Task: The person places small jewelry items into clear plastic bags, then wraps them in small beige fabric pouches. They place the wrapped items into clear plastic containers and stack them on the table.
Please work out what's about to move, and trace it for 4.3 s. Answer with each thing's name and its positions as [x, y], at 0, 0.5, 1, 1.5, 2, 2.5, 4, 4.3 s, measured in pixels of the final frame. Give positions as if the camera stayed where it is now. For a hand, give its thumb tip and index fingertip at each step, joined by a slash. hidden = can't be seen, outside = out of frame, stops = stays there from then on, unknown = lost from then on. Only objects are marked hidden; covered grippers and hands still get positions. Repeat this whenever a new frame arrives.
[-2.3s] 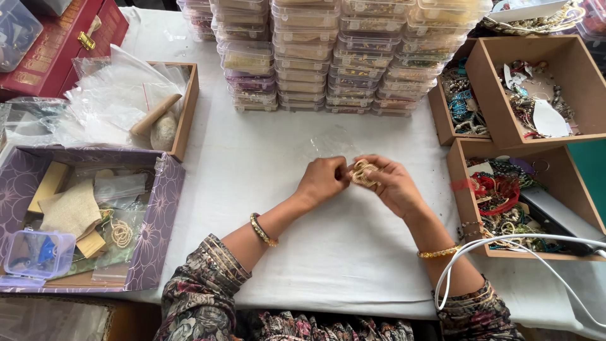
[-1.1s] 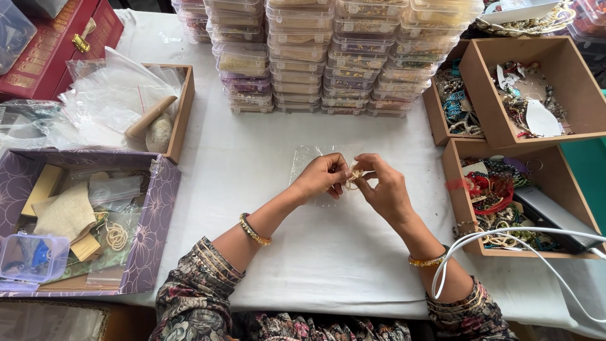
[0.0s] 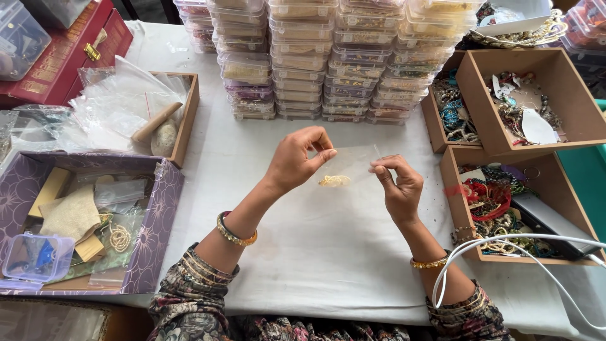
gold wire jewelry piece: [334, 181] [338, 166] [351, 160] [342, 159] [348, 176] [356, 179] [351, 177] [351, 179]
small clear plastic bag: [348, 172] [362, 156] [367, 144] [364, 131] [366, 146] [355, 152] [337, 181] [338, 179]
left hand: [337, 153]/[327, 155] [327, 151]/[333, 158] [338, 151]/[348, 138] [327, 138]/[332, 133] [342, 160]/[333, 150] [331, 149]/[321, 101] [318, 172]/[316, 171] [316, 166]/[314, 162]
right hand: [375, 169]/[373, 166] [384, 163]/[381, 162] [377, 167]/[395, 136] [381, 162]/[370, 160] [378, 169]/[372, 167] [381, 160]/[390, 145] [364, 182]/[369, 181] [368, 175]/[373, 174]

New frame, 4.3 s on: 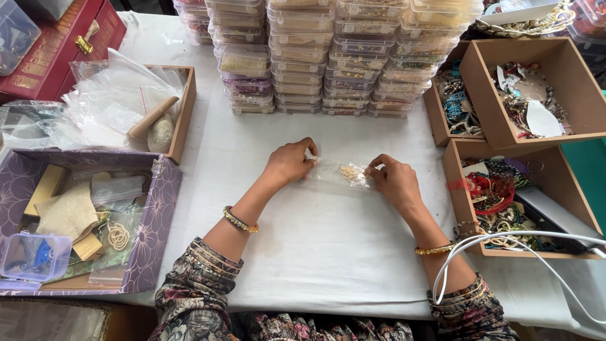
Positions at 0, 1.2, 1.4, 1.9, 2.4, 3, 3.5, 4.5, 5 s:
gold wire jewelry piece: [350, 173] [363, 168] [358, 173] [354, 181] [354, 177] [353, 171] [355, 167] [346, 173] [357, 169]
small clear plastic bag: [338, 174] [347, 155] [358, 157] [354, 160] [361, 143] [365, 152] [363, 145] [356, 153] [362, 147]
left hand: [316, 161]/[314, 157] [336, 148]/[325, 116] [344, 161]/[343, 163] [342, 156]/[331, 153] [345, 166]/[358, 157] [344, 169]/[361, 150] [341, 167]/[355, 161] [345, 157]/[330, 135] [351, 168]/[360, 150]
right hand: [368, 169]/[373, 168] [356, 171]/[358, 164] [355, 173]/[355, 169] [361, 169]/[370, 155] [363, 168]/[377, 143] [367, 166]/[387, 140] [364, 167]/[371, 158] [359, 171]/[365, 166] [370, 166]/[373, 157]

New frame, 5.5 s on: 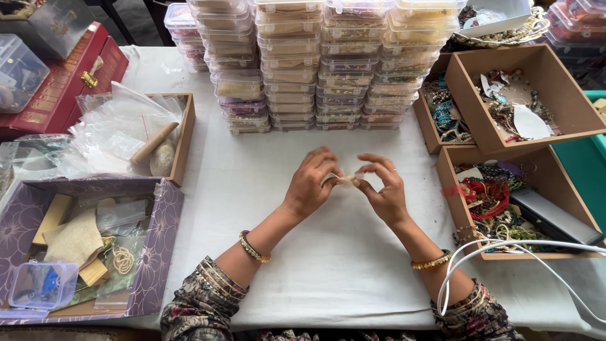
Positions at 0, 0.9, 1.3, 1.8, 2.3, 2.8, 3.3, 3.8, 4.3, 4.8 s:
gold wire jewelry piece: [347, 181] [352, 168] [354, 166] [342, 178] [343, 175] [342, 182] [343, 188] [344, 186] stops
left hand: [339, 179]/[337, 175] [340, 182]/[343, 171] [346, 186]/[345, 166] [339, 169]/[339, 166] [333, 164]/[338, 163] [338, 174]/[341, 170] [343, 180]/[348, 174] [344, 180]/[347, 170] [340, 179]/[343, 169] [347, 183]/[347, 173]
right hand: [353, 181]/[359, 173] [358, 178]/[360, 173] [359, 177]/[362, 172] [349, 185]/[350, 171] [350, 183]/[349, 175] [354, 176]/[357, 160] [352, 178]/[353, 171] [351, 178]/[359, 166] [350, 179]/[358, 164] [353, 178]/[355, 168]

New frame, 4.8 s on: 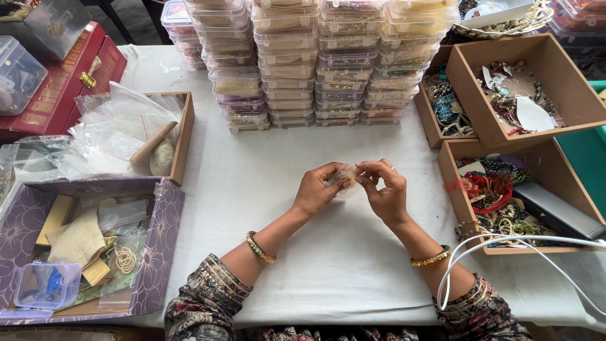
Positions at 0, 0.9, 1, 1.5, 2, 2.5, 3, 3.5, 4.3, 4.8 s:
beige fabric pouch: [76, 239] [76, 239] [76, 239] [76, 239] [76, 239] [76, 239] [76, 239] [89, 215] [63, 205] [90, 230]
left hand: [349, 181]/[349, 171] [350, 190]/[346, 163] [347, 184]/[343, 162] [344, 170]/[344, 164] [343, 178]/[344, 156] [98, 147]/[75, 103] [29, 237]/[29, 207] [89, 222]/[79, 228] [61, 192]/[57, 185] outside
right hand: [356, 176]/[357, 167] [367, 166]/[366, 165] [366, 166]/[366, 165] [364, 168]/[367, 165] [348, 186]/[342, 176] [355, 184]/[351, 175] [352, 182]/[348, 175] [348, 177]/[344, 171] [346, 182]/[340, 175] [346, 181]/[340, 175]

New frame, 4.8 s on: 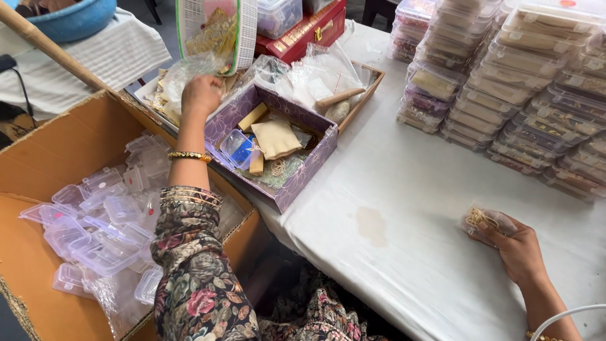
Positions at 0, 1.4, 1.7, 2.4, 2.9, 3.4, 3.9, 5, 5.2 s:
gold wire jewelry piece: [479, 218] [535, 211] [521, 209] [480, 200] [486, 202] [483, 208] [487, 215] hidden hidden
small clear plastic bag: [485, 222] [539, 213] [524, 212] [482, 210] [486, 216] [479, 216] [484, 218] hidden hidden
beige fabric pouch: hidden [453, 193] [443, 177] stops
left hand: [221, 92]/[219, 86] [421, 193]/[427, 187] [468, 219]/[467, 205] [470, 207]/[464, 206] [475, 209]/[469, 205] [474, 206]/[468, 204] [478, 210]/[472, 207] [479, 214]/[489, 211] [479, 213]/[490, 211]
right hand: [484, 223]/[480, 215] [532, 211]/[533, 203] [522, 210]/[521, 201] [494, 224]/[488, 209] [499, 220]/[484, 211] [489, 227]/[479, 223] [496, 225]/[486, 223] [495, 219]/[491, 215] [490, 219]/[491, 212]

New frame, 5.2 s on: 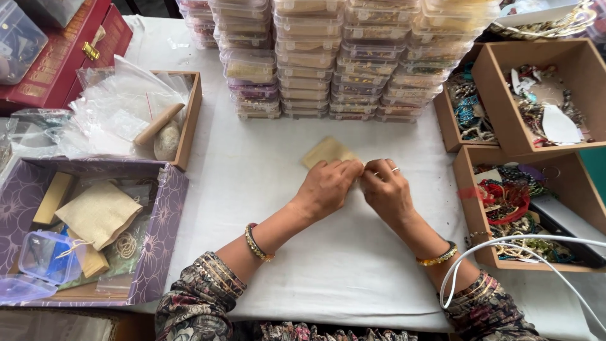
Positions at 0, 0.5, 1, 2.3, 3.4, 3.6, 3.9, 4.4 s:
small clear plastic bag: hidden hidden [359, 173] [361, 177] [363, 162] [356, 160] [353, 159] hidden
beige fabric pouch: [329, 156] [313, 164] [304, 172] [332, 186] [346, 194] [341, 195] [339, 199] [337, 198]
left hand: [349, 179]/[356, 174] [352, 176]/[358, 177] [346, 165]/[345, 163] [353, 167]/[353, 171] [355, 169]/[362, 147] [349, 163]/[358, 142] stops
right hand: [360, 177]/[358, 172] [359, 178]/[362, 179] [357, 179]/[360, 165] [356, 184]/[360, 178] [365, 184]/[369, 156] [364, 185]/[365, 169] [360, 190]/[363, 171] [359, 190]/[364, 169]

